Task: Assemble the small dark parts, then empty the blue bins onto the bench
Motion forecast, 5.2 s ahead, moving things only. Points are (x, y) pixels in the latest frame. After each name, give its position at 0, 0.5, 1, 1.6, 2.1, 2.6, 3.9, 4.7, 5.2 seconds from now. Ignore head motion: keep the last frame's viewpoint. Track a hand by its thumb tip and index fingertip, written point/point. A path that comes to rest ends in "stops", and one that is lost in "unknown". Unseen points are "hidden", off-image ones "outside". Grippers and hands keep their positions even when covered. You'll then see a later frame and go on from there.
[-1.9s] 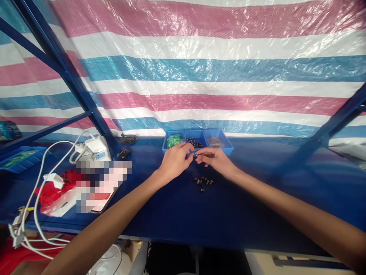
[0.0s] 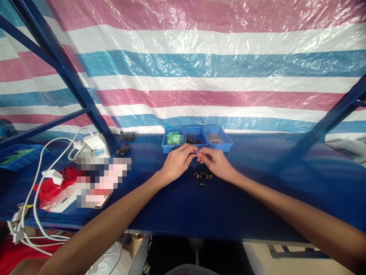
small dark part: hidden hidden hidden hidden (198, 167) (198, 162) (198, 158) (198, 157) hidden
left hand: (193, 154)/(198, 151) (194, 153)/(197, 153) (189, 149)/(190, 148) (198, 184)/(194, 172) (195, 168)/(196, 168) (198, 163)/(199, 161) (198, 160)/(200, 164) (199, 160)/(193, 162) (192, 150)/(191, 150)
right hand: (198, 154)/(198, 161) (200, 154)/(197, 154) (198, 137)/(197, 139) (202, 166)/(198, 169) (201, 166)/(200, 170) (200, 162)/(199, 165) (200, 158)/(200, 157) (196, 158)/(197, 159) (200, 140)/(194, 139)

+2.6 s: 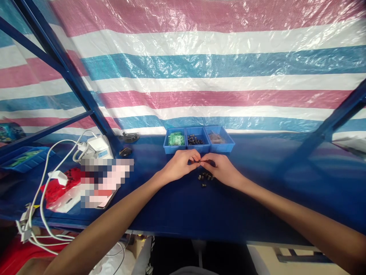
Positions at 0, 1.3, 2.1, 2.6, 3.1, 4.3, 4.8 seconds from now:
left hand: (200, 164)/(200, 161) (199, 161)/(201, 164) (201, 160)/(194, 163) (193, 150)/(192, 150) (127, 158)/(117, 165) (107, 170)/(108, 168) unknown
right hand: (202, 162)/(200, 166) (201, 158)/(202, 157) (198, 158)/(199, 160) (201, 140)/(195, 139) (215, 155)/(211, 157) (213, 159)/(209, 161) (213, 159)/(208, 161)

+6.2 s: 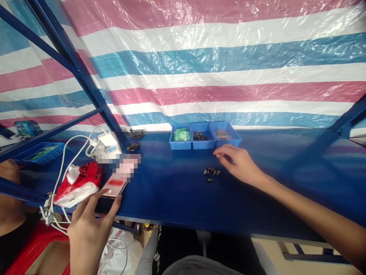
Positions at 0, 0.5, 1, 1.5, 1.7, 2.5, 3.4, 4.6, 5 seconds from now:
red tissue pack: (79, 183) (79, 183) (83, 177) (82, 179) stops
left hand: (116, 196)/(107, 189) (116, 196)/(109, 190) (102, 179)/(64, 183) (89, 184)/(58, 183) (97, 165)/(70, 160) (202, 151)/(199, 154) (200, 156)/(198, 158) stops
right hand: (219, 154)/(215, 156) (219, 155)/(214, 157) (219, 155)/(214, 157) (218, 156)/(214, 157) (215, 155)/(211, 157) (214, 163)/(212, 167) (211, 167)/(208, 169) (215, 168)/(215, 172) (214, 165)/(214, 170)

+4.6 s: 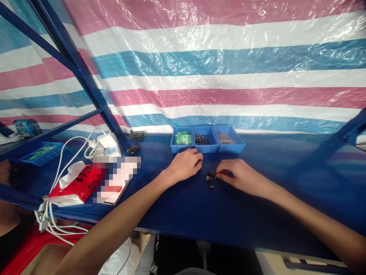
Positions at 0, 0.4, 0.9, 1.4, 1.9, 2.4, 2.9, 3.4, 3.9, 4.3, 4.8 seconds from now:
small dark part: (215, 175) (214, 172) (213, 160) (209, 155) (210, 158) (210, 157) (210, 156) hidden hidden hidden hidden
small dark part: hidden hidden hidden hidden hidden hidden hidden hidden (216, 171) (212, 163) (210, 163)
left hand: (202, 161)/(201, 162) (202, 160)/(202, 161) (212, 163)/(210, 161) (209, 157)/(206, 160) (209, 161)/(208, 159) (208, 158)/(210, 157) (210, 157)/(209, 163) (202, 158)/(204, 156) (206, 164)/(207, 163) (208, 166)/(208, 165) (211, 166)/(207, 164)
right hand: (217, 174)/(217, 178) (217, 171)/(217, 175) (214, 159)/(215, 164) (210, 157)/(209, 158) (211, 159)/(210, 162) (212, 157)/(212, 161) (212, 157)/(211, 159) (214, 146)/(209, 144) (219, 174)/(220, 176) (216, 163)/(213, 165) (214, 161)/(213, 164)

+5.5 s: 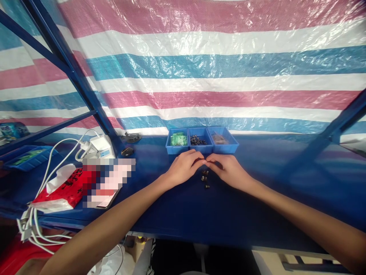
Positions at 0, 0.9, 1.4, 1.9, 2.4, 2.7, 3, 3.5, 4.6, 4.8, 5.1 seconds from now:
left hand: (205, 160)/(204, 162) (204, 157)/(204, 158) (204, 156)/(205, 155) (207, 163)/(206, 160) (208, 158)/(205, 166) (207, 158)/(205, 162) (198, 157)/(199, 155) (214, 193)/(206, 175) (200, 176)/(200, 173) (199, 173)/(200, 172) (199, 167)/(200, 166)
right hand: (207, 163)/(206, 166) (208, 161)/(210, 170) (206, 161)/(208, 169) (207, 160)/(210, 169) (208, 162)/(206, 160) (209, 160)/(206, 159) (203, 139)/(200, 132) (213, 162)/(207, 163) (207, 171)/(203, 172) (206, 168)/(203, 170) (206, 164)/(204, 167)

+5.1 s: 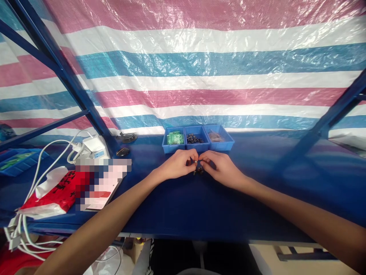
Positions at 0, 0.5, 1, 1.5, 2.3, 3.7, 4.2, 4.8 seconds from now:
small dark part: (198, 163) (199, 160) (199, 158) (201, 156) (201, 156) hidden hidden hidden
left hand: (196, 165)/(197, 164) (197, 163)/(198, 162) (199, 158)/(202, 157) (201, 155)/(200, 163) (200, 158)/(199, 160) (198, 169)/(191, 170) (193, 181)/(193, 177) (192, 162)/(197, 161)
right hand: (202, 162)/(201, 164) (202, 161)/(202, 166) (201, 158)/(203, 161) (203, 157)/(201, 158) (201, 158)/(204, 162) (205, 152)/(200, 151) (200, 162)/(194, 161) (201, 159)/(197, 161)

